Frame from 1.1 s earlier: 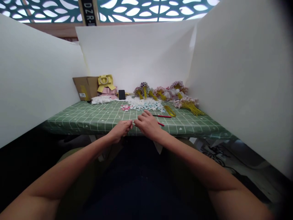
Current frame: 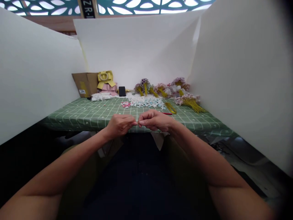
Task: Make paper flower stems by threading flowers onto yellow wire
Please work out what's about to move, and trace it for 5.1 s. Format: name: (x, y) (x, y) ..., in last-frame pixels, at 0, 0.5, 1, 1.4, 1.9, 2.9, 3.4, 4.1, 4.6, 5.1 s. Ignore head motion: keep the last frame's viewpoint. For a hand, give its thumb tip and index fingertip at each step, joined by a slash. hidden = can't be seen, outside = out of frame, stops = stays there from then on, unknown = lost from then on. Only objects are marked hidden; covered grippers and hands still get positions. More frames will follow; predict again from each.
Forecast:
thin wire stem: (137, 123) (135, 120) (134, 117) (136, 117) (134, 118) (135, 120) (137, 122) (137, 121) (135, 118) (134, 117)
left hand: (136, 123)/(132, 127) (134, 119)/(132, 126) (133, 116)/(132, 124) (134, 118)/(130, 124) (133, 116)/(129, 124) (134, 117)/(131, 125) (135, 120)/(131, 125) (135, 120)/(130, 124) (132, 116)/(130, 124) (131, 114)/(131, 123)
right hand: (138, 122)/(139, 126) (139, 121)/(138, 124) (140, 120)/(138, 121) (139, 121)/(140, 124) (139, 120)/(138, 123) (139, 121)/(138, 122) (139, 121)/(139, 126) (139, 120)/(139, 125) (140, 119)/(140, 122) (141, 120)/(137, 120)

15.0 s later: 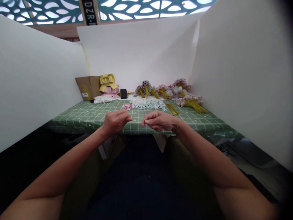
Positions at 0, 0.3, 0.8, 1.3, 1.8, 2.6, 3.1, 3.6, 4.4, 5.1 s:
thin wire stem: (137, 120) (133, 117) (135, 116) (136, 119) (135, 117) stops
left hand: (131, 117)/(128, 121) (128, 114)/(129, 122) (130, 115)/(127, 122) (129, 114)/(129, 118) (129, 116)/(129, 124) (128, 114)/(127, 121) (127, 114)/(128, 121) stops
right hand: (143, 121)/(140, 127) (143, 120)/(140, 120) (142, 120)/(142, 124) (143, 119)/(141, 125) (146, 119)/(142, 120) (142, 120)/(141, 123) (145, 120)/(141, 120) (142, 119)/(142, 122) (144, 119)/(142, 119) (145, 119)/(142, 119)

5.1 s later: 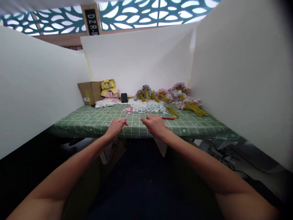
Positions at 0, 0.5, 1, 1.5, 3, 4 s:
thin wire stem: (134, 120) (133, 119) (134, 118) (134, 118) (131, 117) (125, 116)
left hand: (127, 117)/(128, 125) (124, 110)/(128, 115) (123, 109)/(128, 114) (125, 113)/(128, 118) (120, 109)/(124, 114) (108, 98)/(114, 105)
right hand: (146, 122)/(143, 122) (140, 125)/(139, 129) (142, 122)/(141, 126) (145, 123)/(141, 124) (144, 123)/(140, 125) (138, 128)/(136, 132)

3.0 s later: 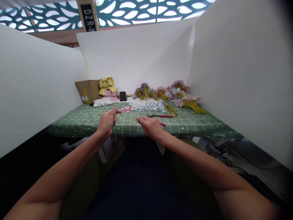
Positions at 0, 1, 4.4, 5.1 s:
red-handled pliers: (160, 118) (160, 118) (160, 118) (154, 119)
thin wire stem: (129, 116) (122, 115) (124, 121) (130, 122)
left hand: (118, 108)/(121, 113) (105, 97)/(111, 104) (128, 117)/(131, 119) (133, 121)/(136, 120)
right hand: (142, 122)/(138, 123) (135, 127)/(134, 131) unknown

